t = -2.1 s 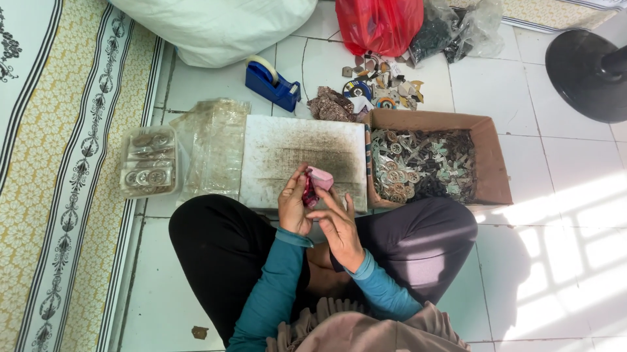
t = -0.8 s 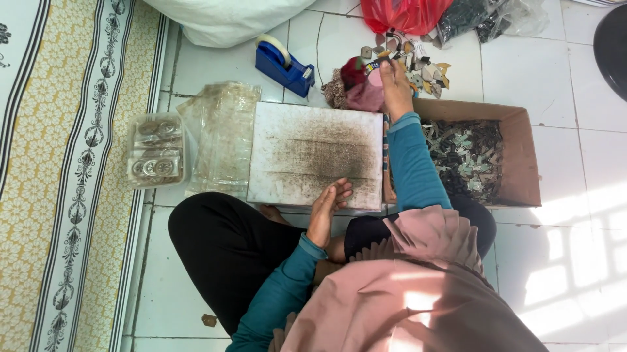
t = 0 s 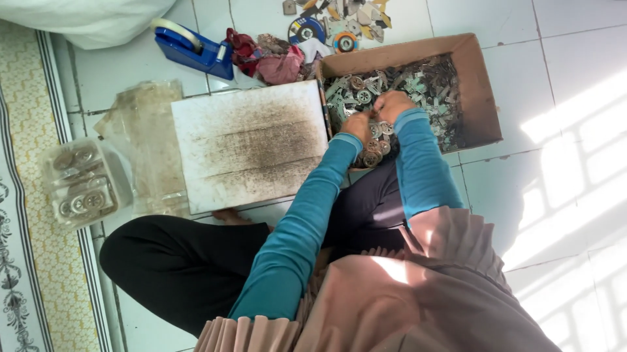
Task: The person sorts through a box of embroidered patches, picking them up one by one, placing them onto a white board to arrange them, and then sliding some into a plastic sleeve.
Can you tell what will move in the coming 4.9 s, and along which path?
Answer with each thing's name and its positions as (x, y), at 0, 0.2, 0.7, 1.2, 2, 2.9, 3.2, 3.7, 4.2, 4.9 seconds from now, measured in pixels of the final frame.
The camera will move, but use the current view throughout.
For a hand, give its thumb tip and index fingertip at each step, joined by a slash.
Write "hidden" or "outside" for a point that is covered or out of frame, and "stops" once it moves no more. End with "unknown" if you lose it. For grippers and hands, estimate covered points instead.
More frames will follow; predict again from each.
round silver patch: hidden hidden (364, 118) (344, 112) (257, 218) (225, 128) (231, 126) (242, 122) stops
left hand: (366, 126)/(371, 119) (355, 137)/(358, 124) (355, 123)/(360, 109) (340, 112)/(341, 99) (292, 162)/(289, 150) (238, 126)/(237, 115) (261, 122)/(264, 110) (363, 150)/(363, 142) (360, 147)/(355, 130) (344, 133)/(348, 116)
right hand: (373, 117)/(373, 109) (364, 122)/(364, 120) (365, 125)/(364, 123) (343, 117)/(348, 104) (311, 157)/(310, 157) (250, 114)/(246, 106) (282, 96)/(279, 85) (387, 134)/(391, 131) (360, 152)/(367, 139) (360, 130)/(358, 119)

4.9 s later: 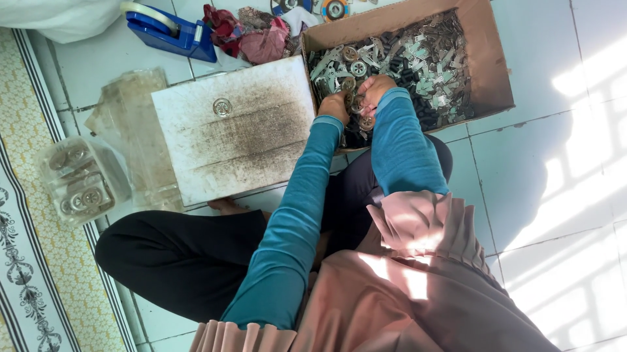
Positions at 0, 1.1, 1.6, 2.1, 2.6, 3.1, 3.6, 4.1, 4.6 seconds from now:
left hand: (342, 111)/(346, 92) (351, 99)/(350, 91) (348, 95)/(343, 87) (340, 92)/(335, 86) (348, 131)/(354, 109) (357, 136)/(355, 124) (350, 136)/(349, 129) (351, 135)/(350, 112) (356, 120)/(358, 114)
right hand: (360, 107)/(357, 95) (367, 99)/(362, 95) (360, 112)/(362, 103) (363, 103)/(375, 99) (351, 81)/(352, 72) (356, 69)/(361, 62) (348, 75)/(353, 69) (361, 84)/(362, 78) (372, 91)/(373, 84)

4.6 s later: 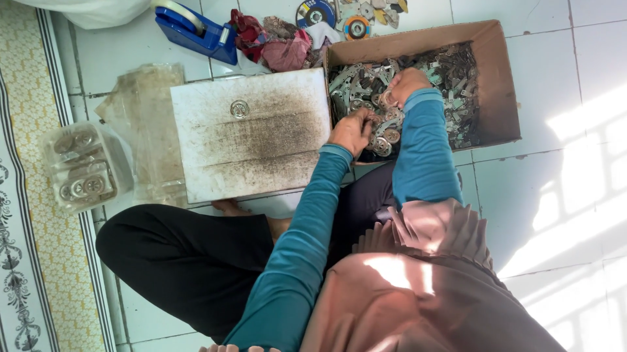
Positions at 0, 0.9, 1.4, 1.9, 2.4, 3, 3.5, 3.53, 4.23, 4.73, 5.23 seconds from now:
round silver patch: hidden hidden (387, 112) (383, 122) (363, 102) (263, 125) (261, 115) (261, 115) (265, 133) stops
left hand: (371, 124)/(373, 119) (356, 137)/(358, 124) (364, 110)/(375, 105) (367, 120)/(381, 108) (363, 109)/(364, 96) (262, 125)/(261, 114) (262, 108)/(261, 100) (262, 108)/(260, 99) (322, 102)/(324, 88) (381, 140)/(382, 141) (393, 128)/(397, 121)
right hand: (387, 101)/(388, 94) (373, 115)/(374, 111) (386, 112)/(382, 105) (387, 122)/(382, 117) (370, 108)/(369, 100) (275, 120)/(278, 115) (272, 111)/(277, 105) (271, 112)/(277, 106) (355, 94)/(356, 87) (398, 124)/(394, 119) (401, 131)/(404, 124)

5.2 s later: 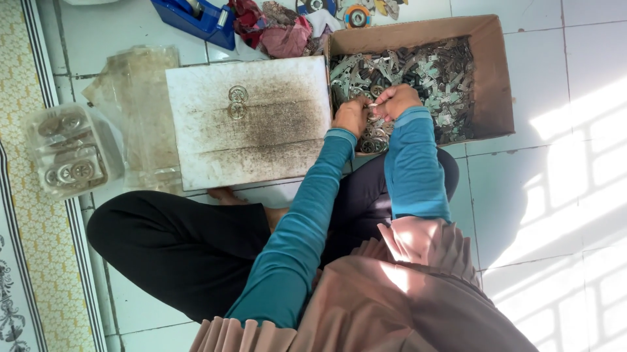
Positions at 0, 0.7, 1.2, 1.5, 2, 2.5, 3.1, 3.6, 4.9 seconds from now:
round silver patch: (373, 109) (278, 125) (242, 122) (240, 118) (232, 122) stops
round silver patch: hidden hidden hidden hidden hidden hidden (363, 112) (282, 93) (230, 83)
left hand: (365, 110)/(369, 104) (275, 123)/(277, 115) (234, 122)/(233, 117) (234, 117)/(234, 113) (344, 102)/(347, 97) (355, 125)/(359, 127) (361, 114)/(365, 110) (284, 91)/(286, 83) (333, 93)/(345, 82)
right hand: (372, 113)/(375, 106) (290, 123)/(291, 114) (258, 114)/(260, 110) (251, 111)/(258, 108) (363, 94)/(367, 87) (373, 119)/(375, 117) (368, 116)/(367, 113) (293, 91)/(295, 81) (366, 100)/(367, 93)

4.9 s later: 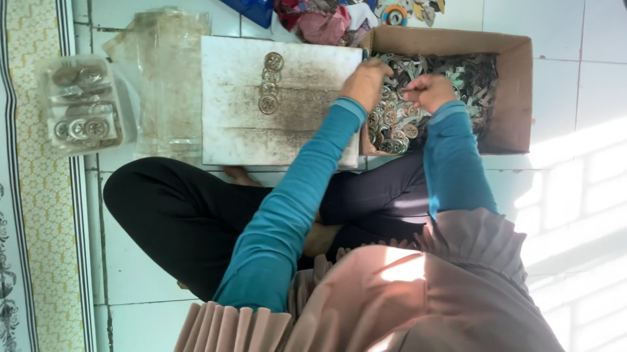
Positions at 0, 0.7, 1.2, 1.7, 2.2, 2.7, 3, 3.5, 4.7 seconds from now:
round silver patch: hidden hidden (370, 81) (270, 120) (267, 112) (275, 102) stops
left hand: (374, 85)/(387, 76) (375, 113)/(374, 115) (369, 80)/(371, 76) (274, 112)/(276, 106) (269, 106)/(271, 103) (392, 86)/(398, 85) (384, 112)/(386, 116) (383, 112)/(386, 118) (289, 65)/(294, 52)
right hand: (403, 98)/(405, 91) (381, 110)/(385, 108) (384, 80)/(379, 74) (287, 113)/(289, 107) (286, 106)/(292, 99) (414, 78)/(417, 74) (402, 102)/(401, 104) (397, 104)/(399, 110) (306, 42)/(308, 36)

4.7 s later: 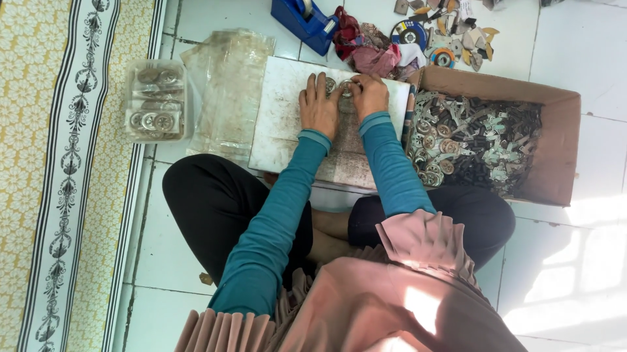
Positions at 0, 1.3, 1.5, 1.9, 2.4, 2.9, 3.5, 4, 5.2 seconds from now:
round silver patch: hidden hidden hidden (432, 126) (340, 105) (343, 98) (338, 105) stops
round silver patch: hidden hidden hidden hidden hidden hidden hidden (410, 120) (333, 120)
left hand: (333, 101)/(339, 90) (407, 157)/(404, 157) (410, 152)/(411, 151) (411, 146)/(422, 122) (337, 133)/(336, 109) (341, 119)/(336, 99) (396, 128)/(401, 116) (392, 115)/(400, 109) (332, 120)/(326, 109)
right hand: (352, 82)/(354, 77) (429, 142)/(428, 130) (429, 140)/(427, 135) (428, 123)/(428, 122) (345, 95)/(348, 96) (349, 90)/(357, 91) (425, 127)/(427, 125) (412, 120)/(418, 117) (346, 119)/(342, 118)

